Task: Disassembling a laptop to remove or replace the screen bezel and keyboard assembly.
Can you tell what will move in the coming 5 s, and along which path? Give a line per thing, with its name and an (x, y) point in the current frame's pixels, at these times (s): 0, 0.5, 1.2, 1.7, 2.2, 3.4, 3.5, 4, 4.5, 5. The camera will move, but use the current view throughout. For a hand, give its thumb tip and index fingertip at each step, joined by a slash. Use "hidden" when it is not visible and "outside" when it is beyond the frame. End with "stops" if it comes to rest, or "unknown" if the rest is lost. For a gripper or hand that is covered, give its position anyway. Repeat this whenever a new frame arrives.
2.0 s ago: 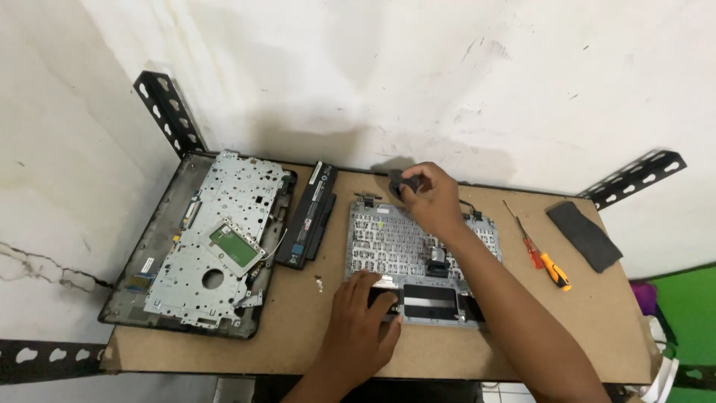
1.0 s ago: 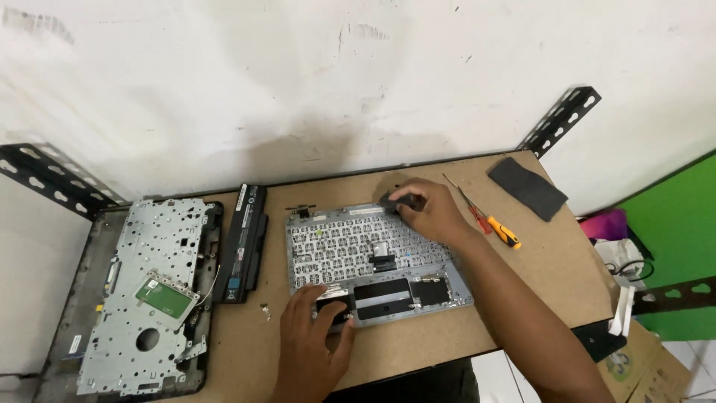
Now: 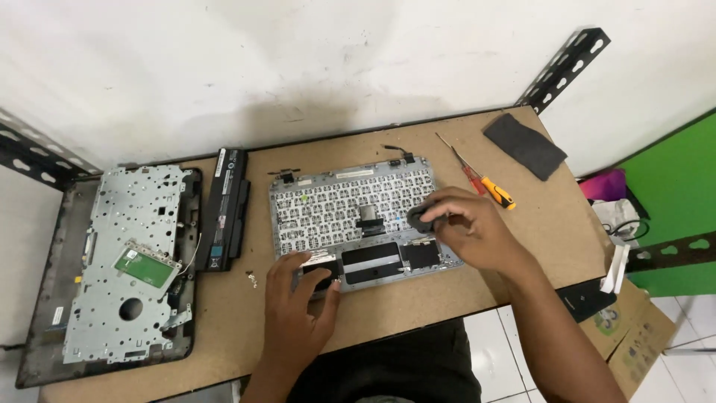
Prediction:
small dark gray folded pad: (423, 218) (439, 216) (314, 266) (284, 281) (290, 273) (330, 255) (308, 252) (252, 233) (327, 248) (339, 241)
left hand: (336, 285)/(329, 274) (280, 286)/(289, 279) (321, 274)/(309, 242) (287, 287)/(297, 267) (280, 281)/(299, 273) (319, 262)/(338, 262) (304, 256)/(316, 257) (254, 234)/(270, 232) (322, 253)/(333, 241) (339, 253)/(347, 237)
right hand: (444, 224)/(420, 224) (432, 222)/(433, 207) (332, 287)/(333, 270) (375, 268)/(372, 260) (380, 268)/(374, 267) (384, 264)/(380, 266) (388, 261)/(386, 265) (394, 262)/(388, 263) stops

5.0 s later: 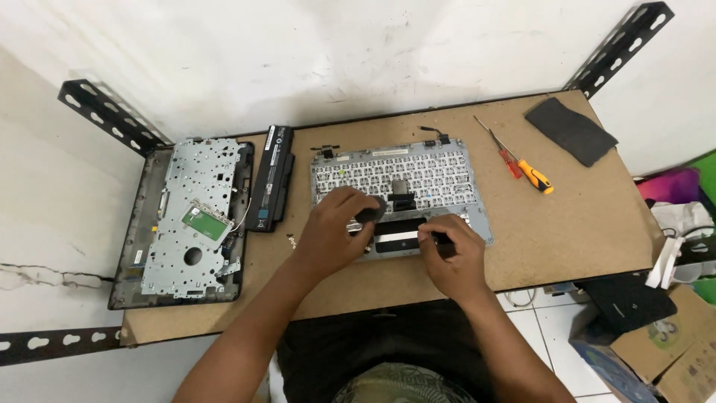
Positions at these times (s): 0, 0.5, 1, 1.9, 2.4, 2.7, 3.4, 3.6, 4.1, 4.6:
small dark gray folded pad: (371, 210) (374, 213) (386, 234) (422, 222) (422, 222) (362, 228) (341, 237) (340, 230) (330, 246) (344, 247)
left hand: (371, 222)/(378, 207) (373, 218)/(381, 205) (392, 238)/(400, 224) (411, 227)/(426, 220) (410, 232)/(427, 225) (361, 228)/(382, 222) (344, 244)/(350, 222) (344, 234)/(348, 212) (337, 249)/(340, 228) (347, 252)/(354, 232)
right hand: (423, 231)/(417, 230) (425, 229)/(420, 229) (430, 227)/(424, 225) (443, 222)/(446, 215) (443, 222)/(446, 215) (448, 221)/(450, 213) (395, 259)/(387, 251) (370, 254)/(364, 247) (377, 252)/(369, 250) (381, 244)/(374, 246)

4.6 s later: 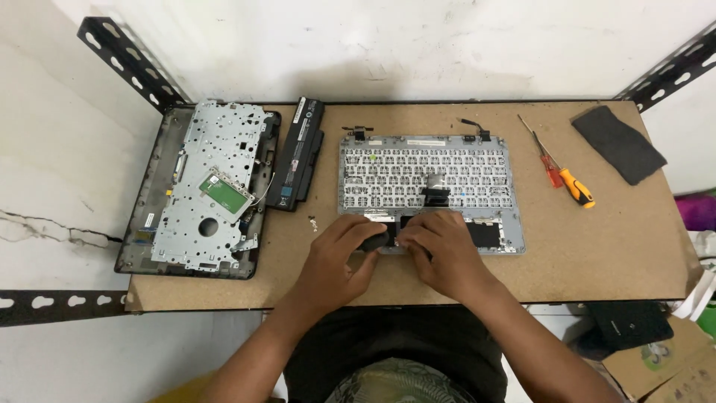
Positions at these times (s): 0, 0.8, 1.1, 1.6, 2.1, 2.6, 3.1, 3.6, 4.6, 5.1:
small dark gray folded pad: (375, 241) (416, 270) (413, 265) (369, 228) (335, 204) (335, 210) (314, 177) (337, 154) (377, 137) (382, 125)
left hand: (377, 246)/(388, 226) (432, 275)/(420, 265) (420, 270)/(423, 256) (379, 239)/(376, 207) (333, 210)/(344, 195) (334, 216)/(348, 206) (317, 179)/(324, 163) (335, 156)/(347, 140) (378, 143)/(386, 130) (378, 130)/(387, 109)
right hand: (407, 240)/(400, 241) (421, 285)/(422, 249) (421, 268)/(415, 240) (406, 272)/(412, 240) (414, 267)/(411, 251) (413, 265)/(409, 254) (419, 263)/(414, 256) (415, 261)/(412, 253) (414, 265)/(409, 255) (417, 267)/(412, 259)

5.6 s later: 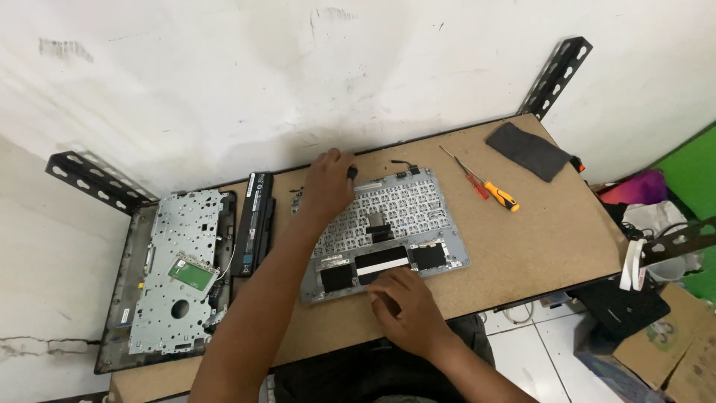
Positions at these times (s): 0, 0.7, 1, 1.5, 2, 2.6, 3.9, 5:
small dark gray folded pad: (351, 172) (368, 179) (368, 176) (367, 177) (378, 176) (386, 176) (396, 173) (406, 213)
left hand: (347, 177)/(353, 161) (360, 181)/(368, 173) (361, 179)/(374, 173) (358, 180)/(371, 176) (370, 181)/(382, 173) (372, 178)/(385, 173) (397, 179)/(400, 165) (413, 215)/(418, 199)
right hand: (373, 298)/(365, 291) (374, 295)/(368, 292) (376, 295)/(369, 291) (378, 294)/(371, 289) (376, 296)/(369, 289) (376, 294)/(370, 289) (378, 294)/(370, 292) (414, 228)/(422, 204)

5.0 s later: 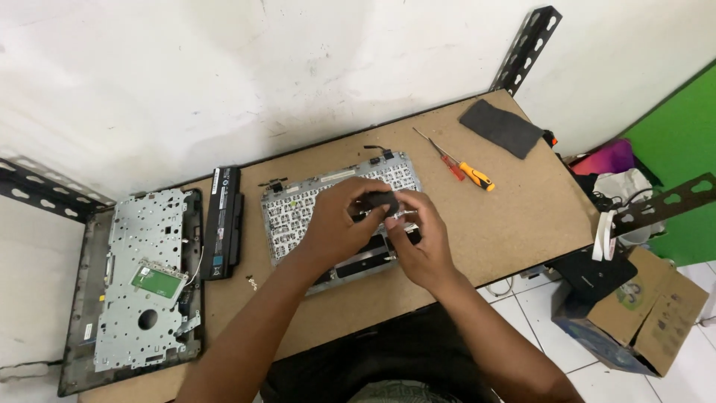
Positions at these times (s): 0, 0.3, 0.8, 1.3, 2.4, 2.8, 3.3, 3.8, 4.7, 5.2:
small dark gray folded pad: (379, 203) (372, 201) (367, 202) (370, 195) (367, 204) (367, 206) (432, 183) (434, 215) (427, 213) (429, 199)
left hand: (386, 205)/(390, 188) (374, 205)/(373, 185) (369, 206)/(356, 199) (362, 206)/(358, 199) (357, 211)/(355, 205) (361, 212)/(358, 205) (398, 252)/(394, 234) (405, 262)/(402, 240) (405, 259)/(399, 246) (404, 257)/(397, 247)
right hand: (389, 218)/(396, 192) (375, 213)/(381, 187) (369, 211)/(360, 186) (367, 202)/(359, 183) (362, 212)/(351, 192) (364, 211)/(350, 191) (426, 188)/(421, 166) (426, 223)/(422, 211) (417, 222)/(410, 207) (417, 206)/(412, 191)

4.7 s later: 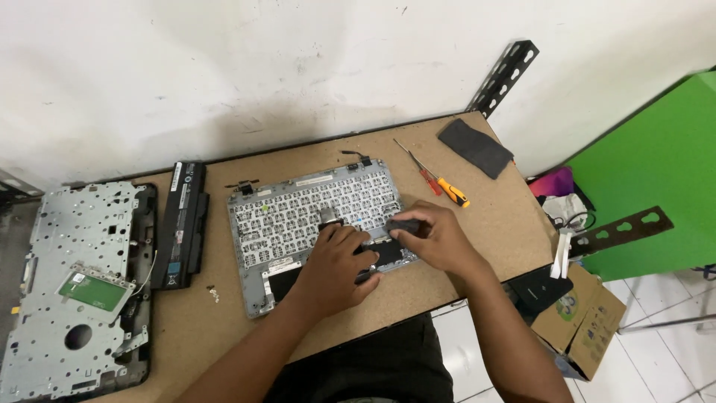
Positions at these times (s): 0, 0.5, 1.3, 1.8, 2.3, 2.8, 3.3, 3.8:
small dark gray folded pad: (405, 227) (409, 214) (401, 222) (390, 230) (399, 212) (416, 212) stops
right hand: (395, 236)/(388, 221) (396, 220)/(392, 205) (393, 228)/(384, 213) (378, 236)/(368, 223) (392, 217)/(384, 205) (401, 217)/(398, 207) stops

